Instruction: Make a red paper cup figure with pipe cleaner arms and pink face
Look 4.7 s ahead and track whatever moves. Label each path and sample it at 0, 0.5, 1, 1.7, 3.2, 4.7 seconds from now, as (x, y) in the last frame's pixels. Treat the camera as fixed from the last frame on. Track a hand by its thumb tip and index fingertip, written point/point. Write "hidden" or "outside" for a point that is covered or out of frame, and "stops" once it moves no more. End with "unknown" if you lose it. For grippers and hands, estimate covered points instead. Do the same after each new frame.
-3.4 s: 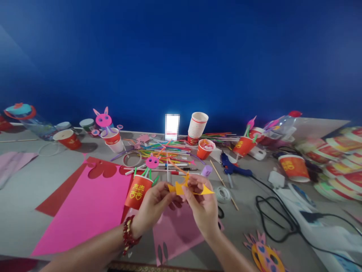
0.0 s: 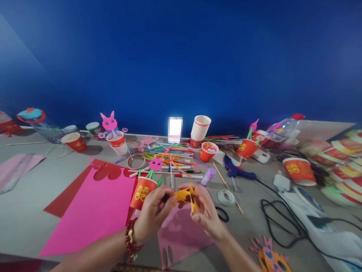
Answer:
black-handled scissors: (221, 213) (221, 213) (221, 213) (221, 213) (221, 213) (192, 228)
left hand: (174, 196)/(175, 200) (177, 196)/(178, 201) (178, 195)/(180, 202) (183, 198)/(179, 205) (180, 194)/(176, 202) (181, 197)/(178, 204)
right hand: (192, 217)/(182, 188) (185, 192)/(183, 196) (184, 190)/(184, 196) (185, 191)/(184, 200) (222, 204)/(218, 199) (190, 235)/(197, 236)

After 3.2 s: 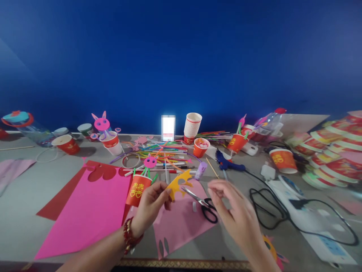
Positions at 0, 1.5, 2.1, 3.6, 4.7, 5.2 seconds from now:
yellow paper scrap with cut-out holes: (179, 184) (176, 184) (177, 182) (185, 194) (189, 207) (192, 213)
black-handled scissors: (203, 203) (182, 214) (181, 210) (184, 212) hidden hidden
left hand: (173, 188)/(169, 195) (173, 190)/(171, 197) (174, 190)/(172, 199) (180, 197)/(177, 209) (180, 199)/(174, 208) (180, 202)/(172, 210)
right hand: (211, 193)/(208, 190) (182, 223)/(190, 225) (180, 222)/(193, 223) (184, 226)/(196, 227) unknown

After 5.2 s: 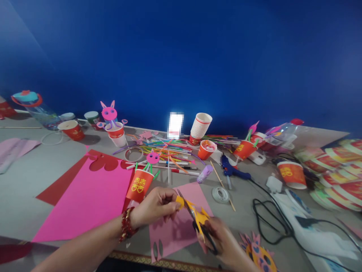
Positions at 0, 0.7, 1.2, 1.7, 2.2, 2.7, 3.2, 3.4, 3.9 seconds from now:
yellow paper scrap with cut-out holes: (197, 218) (181, 216) stops
black-handled scissors: hidden (193, 203) (198, 195) (192, 207) (186, 212) (188, 212) (191, 215) (192, 215) (197, 201)
small round yellow paper cutout: hidden (182, 207) (181, 199) (175, 192) (175, 194) (176, 194) (177, 197) (177, 197) (181, 206)
left hand: (183, 204)/(173, 210) (186, 212)/(177, 218) (183, 200)/(179, 206) (178, 194)/(174, 201) (180, 195)/(175, 205) (180, 195)/(175, 204) (182, 199)/(177, 207) (182, 200)/(179, 208) (182, 211)/(180, 218)

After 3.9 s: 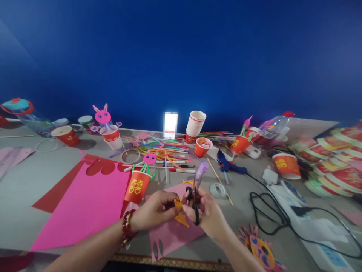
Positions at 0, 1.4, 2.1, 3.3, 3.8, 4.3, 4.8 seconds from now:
black-handled scissors: (194, 198) (188, 213) (188, 212) (192, 213) (190, 215) (191, 193) (193, 190)
small round yellow paper cutout: (178, 204) (176, 198) (176, 197) (173, 195) (174, 197) (178, 201) (179, 200)
left hand: (180, 209)/(178, 216) (177, 199)/(175, 206) (178, 197)/(173, 204) (174, 191)/(170, 197) (177, 195)/(172, 201) (180, 198)/(175, 205) (175, 192)/(176, 205)
right hand: (180, 208)/(186, 198) (182, 232)/(192, 225) (182, 227)/(196, 226) (184, 227)/(204, 226) (183, 233)/(198, 226) (177, 204)/(182, 203) (178, 200)/(182, 201)

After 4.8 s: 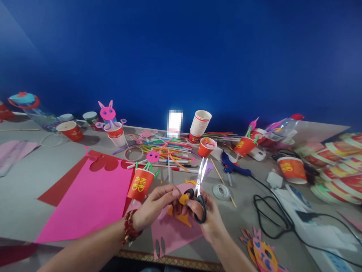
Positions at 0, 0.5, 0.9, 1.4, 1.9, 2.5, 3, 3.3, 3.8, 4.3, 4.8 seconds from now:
black-handled scissors: (197, 190) (195, 197) (191, 212) (191, 212) (191, 212) (194, 215) (202, 206) (203, 197) (210, 201) (203, 200) (201, 198)
left hand: (180, 192)/(180, 205) (182, 196)/(176, 201) (181, 197)/(176, 202) (182, 197)/(176, 203) (181, 198)/(176, 203) (181, 199)/(174, 203) (180, 198)/(172, 201) (183, 204)/(177, 208) (184, 204)/(181, 209) (181, 205)/(178, 209) (182, 198)/(177, 201)
right hand: (182, 200)/(186, 201) (181, 208)/(189, 208) (187, 228)/(194, 225) (185, 231)/(196, 225) (185, 231)/(198, 225) (185, 230)/(205, 225) (191, 218)/(208, 217) (184, 209)/(189, 198) (185, 203)/(193, 198) (181, 209)/(191, 200) (181, 204)/(189, 199)

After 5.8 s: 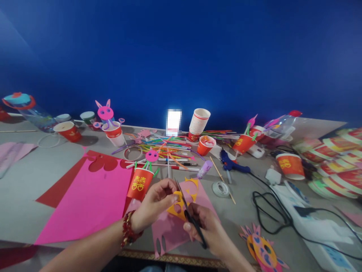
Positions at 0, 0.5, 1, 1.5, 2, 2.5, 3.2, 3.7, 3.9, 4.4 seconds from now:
black-handled scissors: (187, 210) (188, 210) (190, 212) (193, 213) (202, 197) (208, 192) (195, 204) (193, 214) stops
small round yellow paper cutout: (177, 195) (178, 195) (178, 196) (178, 198) (181, 202) (186, 197) (179, 197) (181, 200) stops
left hand: (181, 196)/(177, 197) (181, 195)/(177, 197) (181, 196)/(176, 197) (182, 199)/(176, 198) (183, 204)/(178, 205) (185, 207)/(187, 205) (180, 195)/(178, 202) (183, 199)/(179, 205) stops
right hand: (181, 227)/(190, 222) (182, 223)/(193, 222) (182, 224)/(198, 223) (184, 228)/(204, 223) (186, 210)/(194, 203) (189, 196)/(195, 190) (186, 217)/(194, 213) (189, 229)/(198, 225) (188, 230)/(200, 224) (188, 230)/(204, 224)

